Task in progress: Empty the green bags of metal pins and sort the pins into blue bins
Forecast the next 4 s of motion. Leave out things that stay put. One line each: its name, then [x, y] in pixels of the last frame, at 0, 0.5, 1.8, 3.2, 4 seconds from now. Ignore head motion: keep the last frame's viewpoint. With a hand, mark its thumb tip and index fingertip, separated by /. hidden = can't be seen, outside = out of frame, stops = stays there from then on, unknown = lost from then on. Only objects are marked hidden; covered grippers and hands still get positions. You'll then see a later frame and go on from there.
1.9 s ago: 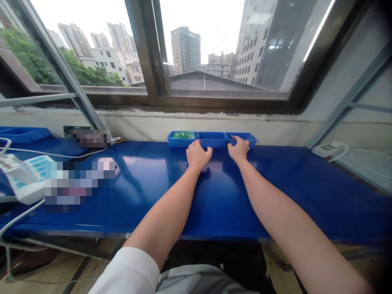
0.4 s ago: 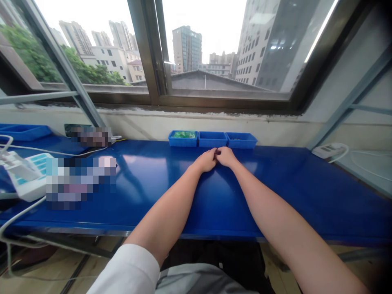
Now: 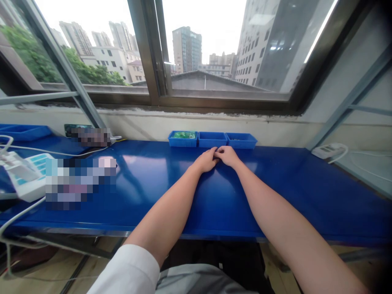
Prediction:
small metal pin: hidden [218, 148] [216, 152] [236, 140] hidden
left hand: [217, 160]/[217, 148] [217, 160]/[214, 146] [213, 152]/[215, 153] [209, 153]/[208, 148] [207, 153]/[208, 150]
right hand: [213, 153]/[217, 156] [217, 144]/[223, 146] [216, 146]/[219, 150] [238, 143]/[237, 139] [213, 159]/[213, 156]

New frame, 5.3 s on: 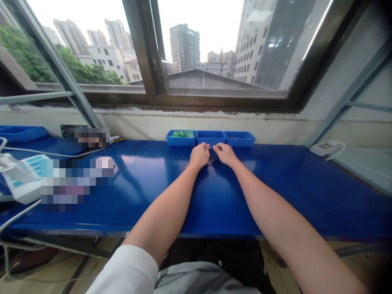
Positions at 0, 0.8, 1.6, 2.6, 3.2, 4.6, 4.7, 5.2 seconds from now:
small metal pin: [211, 147] [228, 147] hidden hidden hidden hidden hidden hidden
left hand: [208, 145]/[208, 150] [204, 147]/[207, 149] [213, 155]/[205, 152] [210, 156]/[214, 154] [213, 149]/[213, 148] [209, 149]/[209, 149] [210, 151]/[209, 149] [214, 155]/[212, 151]
right hand: [214, 147]/[215, 152] [232, 139]/[230, 144] [232, 143]/[241, 133] [215, 156]/[211, 154] [212, 155]/[210, 152] [219, 145]/[217, 146] stops

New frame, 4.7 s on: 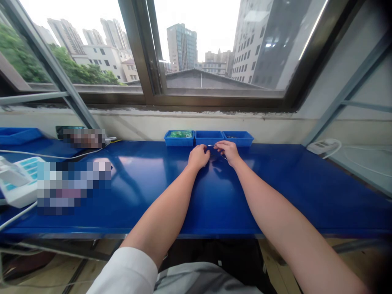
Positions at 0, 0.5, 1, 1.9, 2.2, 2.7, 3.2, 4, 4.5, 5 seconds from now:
small metal pin: hidden hidden [224, 159] hidden hidden [212, 149] [217, 146] hidden hidden hidden
right hand: [217, 145]/[216, 145] [219, 144]/[216, 144] [233, 140]/[236, 131] [216, 161]/[217, 158] [214, 155]/[212, 154] [215, 148]/[214, 146] [221, 143]/[220, 144] [209, 155]/[206, 150] [211, 150]/[210, 153] [212, 145]/[214, 147]

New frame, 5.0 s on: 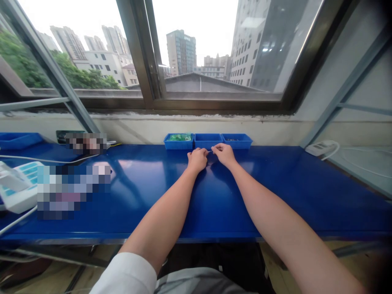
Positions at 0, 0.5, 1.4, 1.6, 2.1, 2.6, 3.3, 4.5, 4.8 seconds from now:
small metal pin: hidden hidden hidden hidden hidden hidden [210, 150] [234, 140] hidden
left hand: [205, 152]/[208, 155] [207, 151]/[209, 154] [206, 148]/[205, 149] [198, 141]/[202, 147] [199, 142]/[202, 148] [206, 149]/[205, 151] [209, 153]/[211, 155] [202, 151]/[204, 148] [203, 152]/[205, 148]
right hand: [212, 148]/[213, 150] [214, 148]/[214, 150] [216, 150]/[216, 142] [200, 163]/[198, 160] [200, 165]/[197, 167] [209, 158]/[210, 159] [211, 148]/[213, 156] [238, 139]/[235, 137] [238, 141]/[245, 137]

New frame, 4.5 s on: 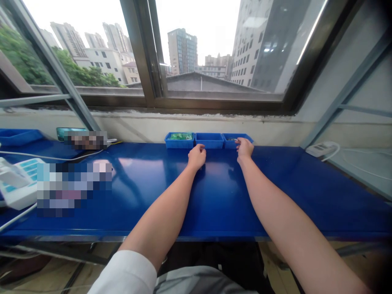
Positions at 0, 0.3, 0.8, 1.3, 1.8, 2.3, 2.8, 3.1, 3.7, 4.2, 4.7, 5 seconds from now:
left hand: [203, 150]/[205, 147] [204, 151]/[206, 147] [218, 159]/[210, 153] [218, 162]/[210, 153] [213, 158]/[207, 155] [203, 160]/[197, 155] [198, 163]/[196, 157] [198, 163]/[196, 158] [192, 154]/[191, 150] [187, 154]/[184, 141] [188, 155]/[185, 143] [188, 154]/[187, 141]
right hand: [239, 139]/[236, 137] [239, 141]/[246, 137] [221, 153]/[220, 151] [218, 156]/[218, 153] [226, 153]/[233, 153] [225, 153]/[232, 153] [227, 158]/[231, 154] [227, 159]/[231, 154] [226, 157]/[230, 154] [226, 156]/[231, 154] [221, 157]/[220, 155] [221, 157]/[220, 157]

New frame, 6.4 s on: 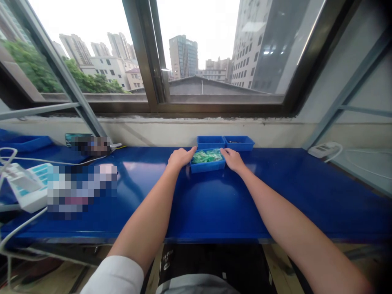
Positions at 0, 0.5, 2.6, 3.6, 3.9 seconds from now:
blue plastic bin: [207, 163] [211, 160] [212, 148] [212, 149] [213, 151]
pile of green bags of pins: [207, 156] [212, 155] [209, 165] [209, 170] [209, 170]
left hand: [197, 148]/[187, 156] [203, 151]/[196, 153] unknown
right hand: [221, 149]/[220, 153] [220, 152]/[221, 155] [222, 153]/[227, 148] [224, 151]/[226, 152] [227, 148]/[228, 153]

